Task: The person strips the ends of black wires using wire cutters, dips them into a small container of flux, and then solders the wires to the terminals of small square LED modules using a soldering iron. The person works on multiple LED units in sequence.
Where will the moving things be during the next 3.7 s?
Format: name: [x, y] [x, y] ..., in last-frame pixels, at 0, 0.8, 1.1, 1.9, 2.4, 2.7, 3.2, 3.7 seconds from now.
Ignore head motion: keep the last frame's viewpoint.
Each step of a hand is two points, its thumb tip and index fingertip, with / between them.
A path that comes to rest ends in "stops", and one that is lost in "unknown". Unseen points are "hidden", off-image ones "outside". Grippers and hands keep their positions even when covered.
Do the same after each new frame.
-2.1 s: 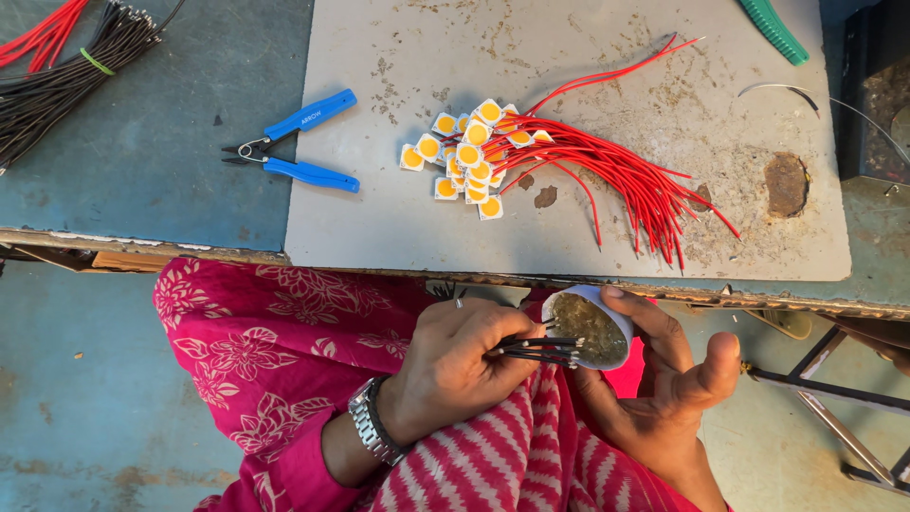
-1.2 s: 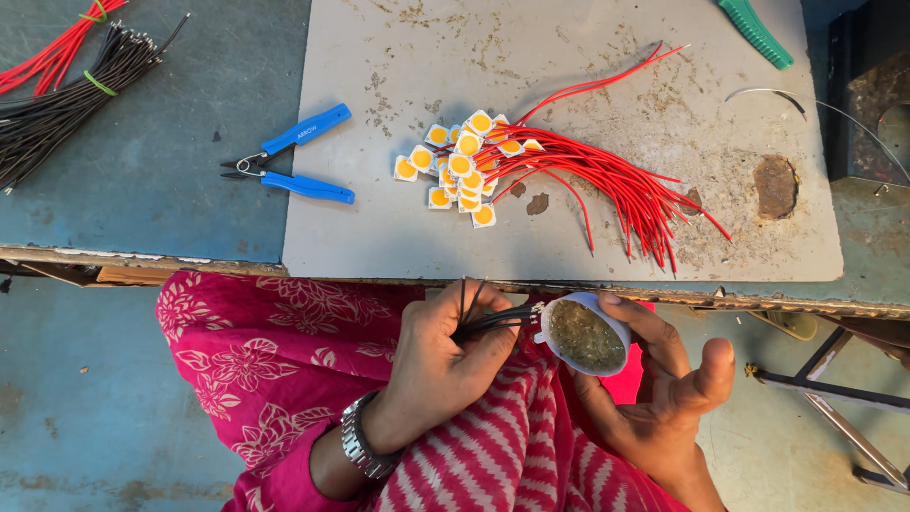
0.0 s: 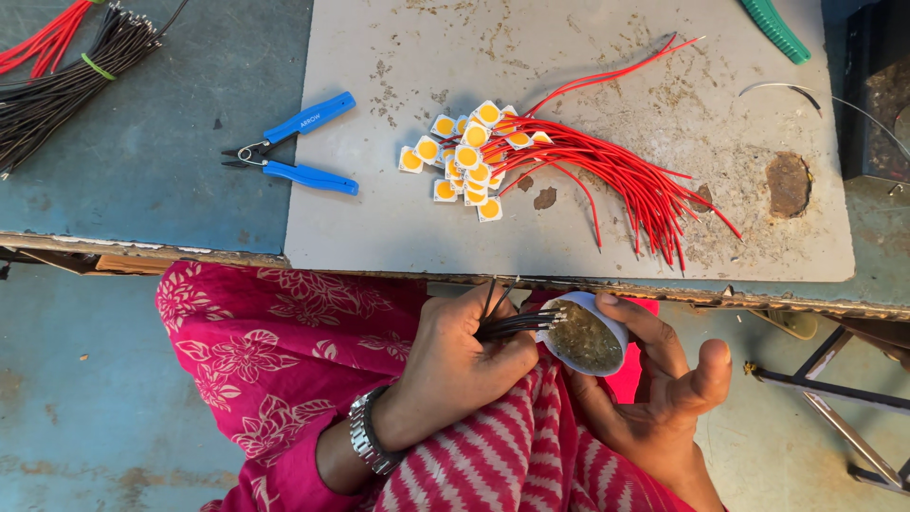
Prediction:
small bunch of black wires: [500, 327] [487, 308] [230, 297] [439, 25] [434, 55] [408, 57] [384, 50] [389, 32]
small round flux container: [584, 334] [595, 330] [763, 265] [726, 88] stops
left hand: [526, 338]/[505, 335] [515, 315]/[492, 312] [332, 247]/[301, 238] [463, 29]/[446, 25] [463, 64]/[448, 64] [437, 79]/[430, 75] [411, 76]/[402, 74] [412, 57]/[404, 53]
right hand: [568, 363]/[719, 345] [580, 361]/[737, 344] [716, 291]/[842, 261] [598, 184]/[628, 91] [525, 204]/[536, 109] [852, 33]/[708, 49] [479, 299]/[447, 295] [312, 341]/[299, 334]

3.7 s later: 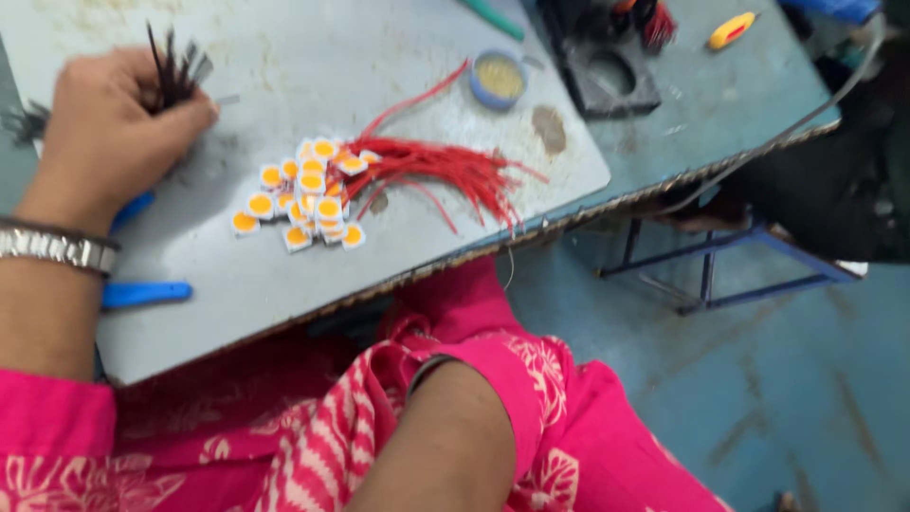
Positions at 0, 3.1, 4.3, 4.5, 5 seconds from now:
small bunch of black wires: [168, 88] [203, 268] [195, 266] [191, 267] [200, 268]
blue soldering iron: [825, 7] hidden [512, 187] [490, 189] [446, 189]
left hand: [208, 108]/[196, 106] [262, 259]/[249, 259] [250, 276]/[249, 227] [242, 273]/[247, 230] [250, 269]/[251, 241]

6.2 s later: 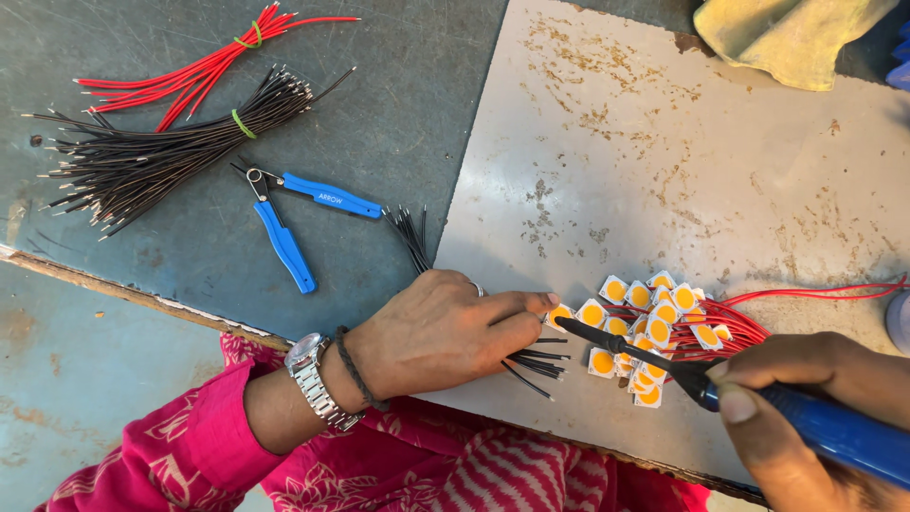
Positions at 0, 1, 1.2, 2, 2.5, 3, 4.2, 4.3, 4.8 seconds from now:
small bunch of black wires: [469, 316] [468, 317] [468, 317] [482, 285] [467, 268] [469, 318] [468, 308] [470, 310] [478, 306]
blue soldering iron: [714, 387] [721, 392] [752, 383] [655, 317] [635, 301] [623, 311] [704, 397] [702, 393] [691, 391]
square LED module with red lead: [559, 316] [558, 316] [558, 319] [563, 278] [557, 295] stops
square LED module with red lead: [591, 314] [591, 314] [591, 314] [571, 324] [563, 308] [554, 327] [550, 319] [553, 319] [559, 319]
left hand: [506, 344]/[532, 317] [504, 346]/[523, 326] [503, 351]/[523, 327] [521, 295]/[527, 260] [514, 298]/[532, 274] [503, 347]/[509, 326] [512, 346]/[518, 322] [514, 346]/[525, 319] [522, 349]/[543, 313]
right hand: [739, 392]/[743, 377] [754, 394]/[753, 384] [802, 387]/[798, 370] [612, 348]/[637, 330] [597, 330]/[620, 312] [584, 345]/[608, 331] [729, 397]/[731, 381] [719, 389]/[719, 373] [700, 384]/[701, 365]

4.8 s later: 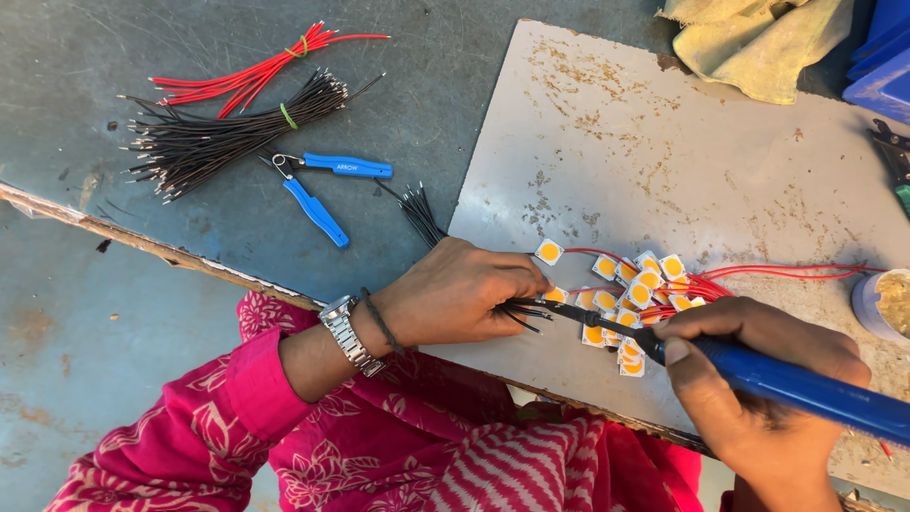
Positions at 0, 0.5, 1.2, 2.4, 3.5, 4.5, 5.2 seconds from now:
small bunch of black wires: [481, 284] [486, 282] [487, 282] [495, 280] [486, 248] [492, 306] [496, 300]
blue soldering iron: [671, 348] [692, 353] [708, 353] [711, 357] [662, 285] [674, 303] [832, 416]
square LED module with red lead: [555, 296] [561, 296] [561, 293] [567, 293] [572, 264] [555, 284] [555, 284]
square LED module with red lead: hidden hidden hidden hidden [595, 303] [583, 310] [572, 313]
left hand: [521, 324]/[540, 291] [526, 322]/[543, 292] [528, 324]/[546, 292] [533, 322]/[549, 292] [538, 263]/[545, 242] [546, 340]/[552, 311] [542, 342]/[552, 310]
right hand: [679, 341]/[679, 325] [705, 347]/[709, 329] [719, 350]/[721, 331] [722, 352]/[722, 331] [628, 313]/[645, 288] [635, 324]/[658, 310] [882, 456]/[840, 411]

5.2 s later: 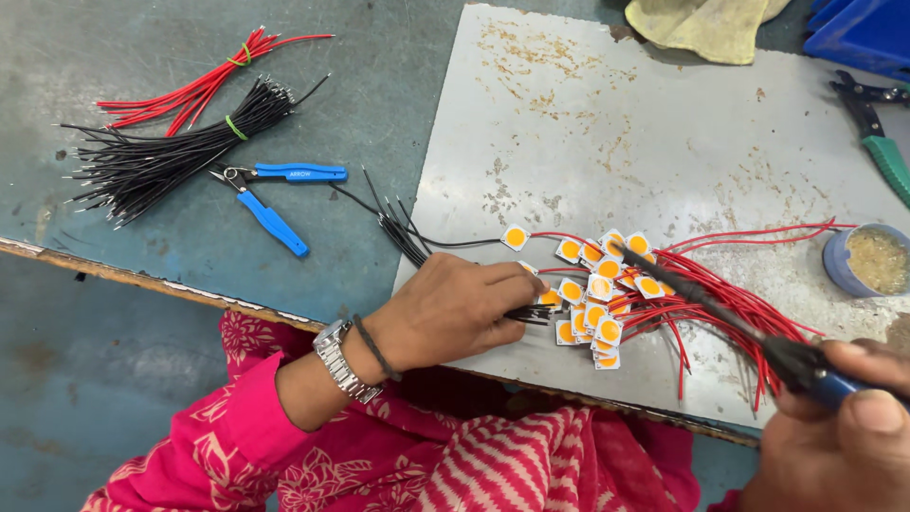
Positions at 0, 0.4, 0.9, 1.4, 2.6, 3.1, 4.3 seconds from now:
small bunch of black wires: [472, 292] [473, 290] [477, 289] [480, 291] [480, 289] [460, 249] [475, 298]
blue soldering iron: [813, 377] [714, 369] [683, 356] [702, 366] [758, 264] [604, 283] [613, 281]
square LED module with red lead: [549, 297] [549, 295] [553, 296] [557, 297] [557, 293] [542, 252] [535, 275]
left hand: [521, 330]/[528, 296] [519, 325]/[527, 300] [525, 325]/[534, 296] [528, 325]/[541, 296] [532, 319]/[539, 298] [511, 247]/[495, 233] [525, 331]/[524, 309]
right hand: [863, 413]/[823, 370] [729, 366]/[727, 346] [684, 344]/[684, 321] [709, 353]/[709, 325] [735, 294]/[754, 266] [595, 320]/[596, 291] [598, 330]/[601, 294]

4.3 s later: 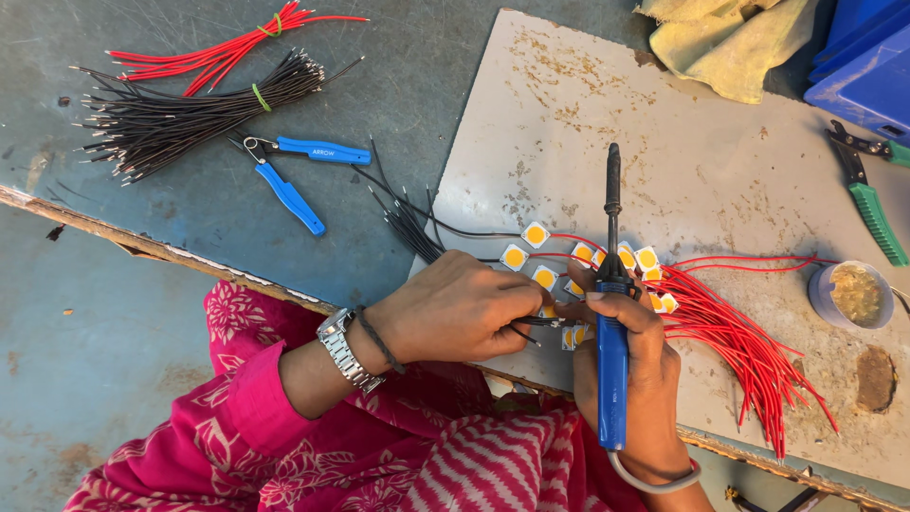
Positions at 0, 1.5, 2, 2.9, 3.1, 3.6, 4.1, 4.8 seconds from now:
small bunch of black wires: [476, 296] [493, 293] [492, 293] [490, 294] [486, 294] [476, 258] [445, 238] [464, 327]
blue soldering iron: [613, 292] [704, 391] [713, 387] [746, 389] [764, 349] [688, 331] [595, 324] [601, 324]
square LED module with red lead: [547, 311] [567, 311] [568, 310] [566, 311] [564, 311] [549, 265] [554, 281] [554, 281]
square LED module with red lead: hidden hidden hidden hidden hidden [579, 339] [538, 323] [538, 323]
left hand: [522, 333]/[523, 311] [536, 333]/[544, 314] [539, 335]/[537, 314] [535, 336]/[537, 315] [531, 338]/[540, 315] [522, 264]/[510, 246] [510, 243]/[507, 235] [504, 361]/[500, 333]
right hand: [592, 338]/[602, 302] [721, 390]/[721, 370] [737, 388]/[729, 373] [779, 389]/[769, 375] [782, 381]/[790, 347] [617, 370]/[670, 347] [546, 362]/[578, 339] [553, 354]/[582, 331]

